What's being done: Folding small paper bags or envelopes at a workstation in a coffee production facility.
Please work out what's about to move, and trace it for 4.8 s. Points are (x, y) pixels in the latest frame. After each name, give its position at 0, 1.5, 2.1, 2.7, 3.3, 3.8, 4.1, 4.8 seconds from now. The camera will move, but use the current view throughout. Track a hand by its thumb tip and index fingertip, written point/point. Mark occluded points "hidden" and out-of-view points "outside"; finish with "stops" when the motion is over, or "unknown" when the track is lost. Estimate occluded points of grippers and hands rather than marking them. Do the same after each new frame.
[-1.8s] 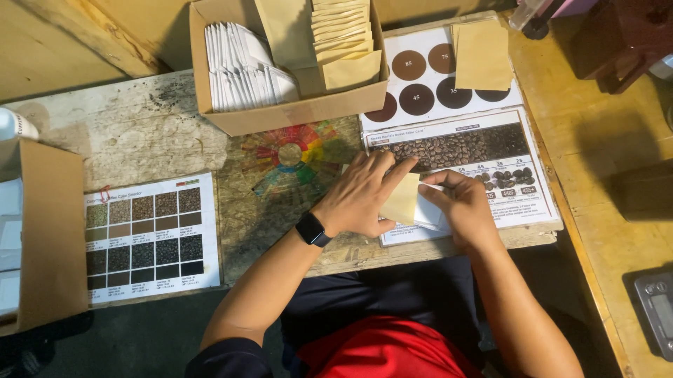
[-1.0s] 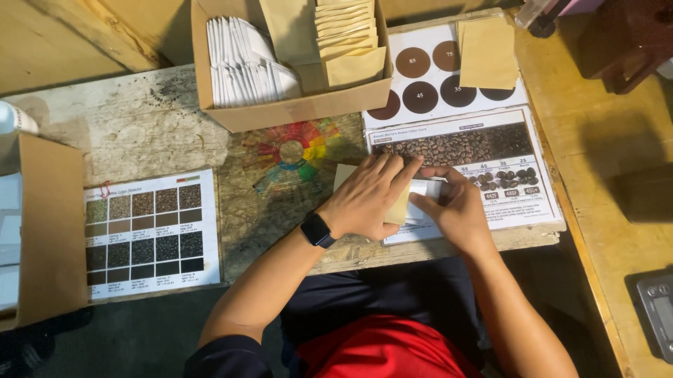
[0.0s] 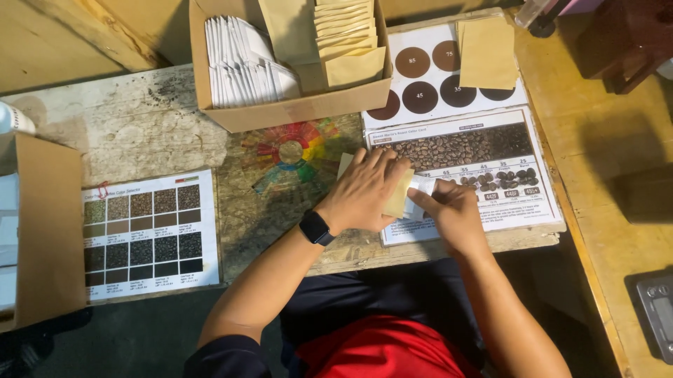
kraft paper envelope: (392, 193) (399, 191) (395, 148) (391, 151) (389, 156) (383, 148) (403, 124) (407, 115)
left hand: (388, 216)/(410, 163) (391, 219)/(413, 150) (385, 155)/(378, 148) (392, 144)/(390, 149) (390, 144)/(389, 147) (374, 131)/(376, 137) (382, 145)/(381, 149) (395, 148)/(385, 168)
right hand: (410, 193)/(423, 211) (400, 200)/(391, 212) (398, 157)/(407, 144) (401, 145)/(398, 160) (394, 143)/(392, 149) (394, 150)/(391, 165) (408, 132)/(400, 143) (398, 140)/(397, 164)

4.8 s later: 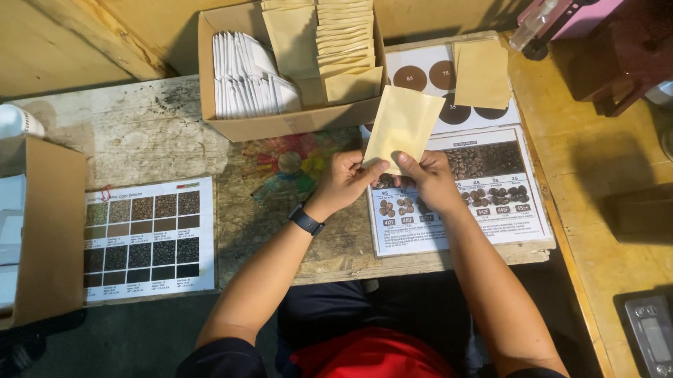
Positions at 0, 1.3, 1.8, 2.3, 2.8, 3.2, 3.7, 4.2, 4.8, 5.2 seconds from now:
kraft paper envelope: (403, 129) (401, 160) (379, 179) (237, 63) (291, 51) (292, 43) stops
white drip coffee filter bag: hidden hidden hidden hidden hidden hidden hidden (303, 94) (295, 92) (289, 88)
left hand: (390, 160)/(380, 179) (386, 173)/(382, 185) (380, 165)/(372, 173) (236, 53)/(234, 53) (286, 48)/(282, 21) (272, 39)/(254, 13) (274, 83)/(281, 89) (293, 97)/(280, 85) (278, 93)/(281, 87) (282, 82)/(281, 75)
right hand: (394, 153)/(393, 176) (412, 150)/(405, 165) (390, 166)/(392, 190) (377, 171)/(374, 173) (375, 169)/(377, 174) (373, 170)/(374, 169) (373, 172)/(373, 172) stops

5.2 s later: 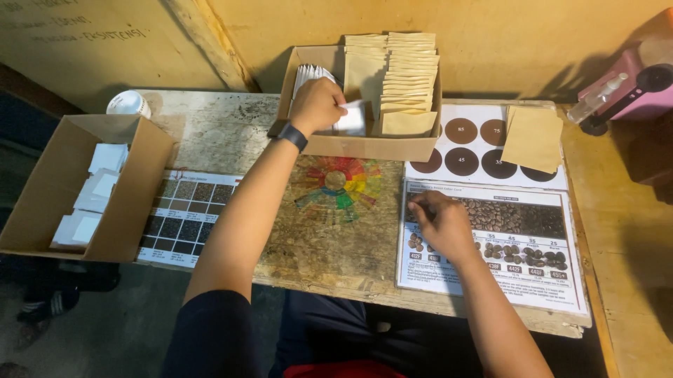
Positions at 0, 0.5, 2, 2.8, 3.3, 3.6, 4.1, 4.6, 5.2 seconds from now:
white drip coffee filter bag: (350, 118) (362, 132) (402, 191) (397, 190) (407, 192) (406, 194) (405, 188) (417, 179) (402, 194)
left hand: (345, 111)/(346, 105) (341, 128)/(338, 126) (397, 178)/(398, 181) (396, 175)/(396, 174) (396, 179)/(395, 181) (393, 169)/(393, 172) (399, 184)/(398, 182) (394, 177)/(397, 175) (402, 180)/(401, 179)
right hand: (412, 207)/(410, 207) (411, 201)/(410, 200) (395, 185)/(405, 196) (396, 187)/(391, 189) (403, 187)/(399, 195) (409, 190)/(410, 204) (401, 188)/(406, 177) (416, 171)/(418, 174) (397, 189)/(397, 193)

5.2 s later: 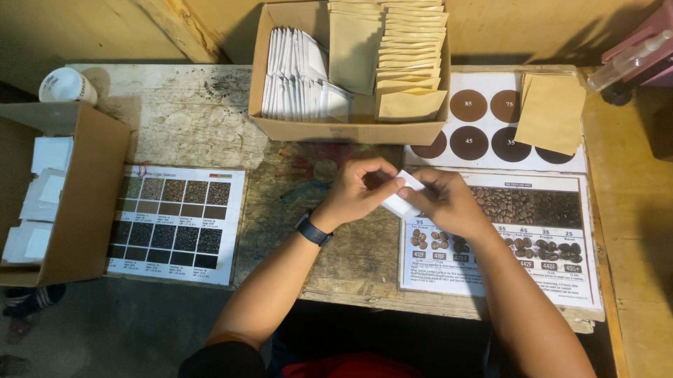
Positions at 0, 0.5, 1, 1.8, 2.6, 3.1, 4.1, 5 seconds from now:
white drip coffee filter bag: (404, 194) (412, 182) (407, 180) (412, 184) (416, 165) (414, 168) (412, 173) (421, 174)
left hand: (404, 178)/(403, 177) (394, 174)/(394, 169) (398, 172)/(397, 169) (394, 171)/(387, 176) (398, 171)/(393, 173) (396, 172)/(387, 182) (390, 165)/(387, 167) (396, 172)/(395, 171)
right hand: (398, 188)/(398, 192) (411, 170)/(409, 179) (409, 177)/(406, 181) (411, 179)/(409, 186) (408, 172)/(411, 167) (433, 167)/(433, 197) (438, 163)/(436, 165) (426, 167)/(426, 171)

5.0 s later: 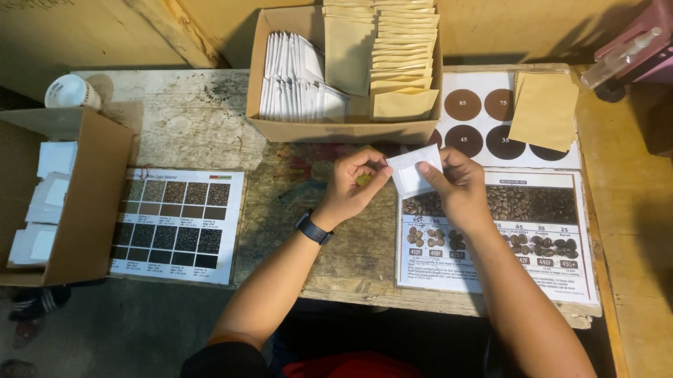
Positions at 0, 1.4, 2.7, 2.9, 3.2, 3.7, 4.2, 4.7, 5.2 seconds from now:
white drip coffee filter bag: (415, 171) (420, 177) (422, 170) (423, 170) (422, 173) (437, 161) (442, 158) stops
left hand: (391, 170)/(390, 169) (398, 170)/(398, 170) (394, 166)/(396, 159) (392, 165)/(395, 157) (394, 168)/(401, 160) (406, 185)/(409, 180) (414, 198)/(415, 195) (414, 200)/(416, 203) (408, 213)/(421, 195)
right hand: (420, 164)/(420, 168) (422, 169)/(416, 171) (417, 176)/(416, 160) (420, 173)/(419, 162) (416, 177)/(415, 165) (434, 159)/(437, 151) (437, 156)/(442, 150) stops

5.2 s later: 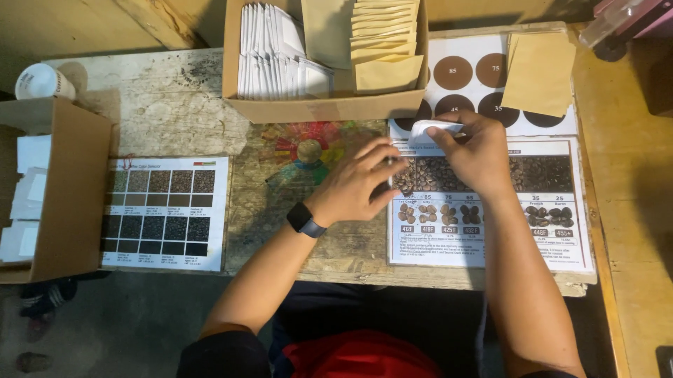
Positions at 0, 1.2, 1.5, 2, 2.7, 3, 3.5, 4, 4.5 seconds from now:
white drip coffee filter bag: (433, 131) (434, 129) (438, 126) (431, 143) (434, 146) (440, 138) (433, 138) (429, 140) (422, 132)
left hand: (398, 189)/(410, 170) (393, 200)/(417, 199) (414, 186)/(412, 197) (419, 138)/(421, 128) (420, 148)/(419, 145) (419, 148)/(416, 143) (421, 158)/(415, 150) (415, 155)/(409, 154) (417, 151)/(412, 142)
right hand: (432, 128)/(436, 120) (432, 124)/(437, 118) (437, 122)/(442, 116) (426, 136)/(425, 131) (427, 135)/(426, 135) (440, 122)/(439, 121) (423, 137)/(427, 143) (417, 145)/(420, 136) (408, 148)/(413, 133)

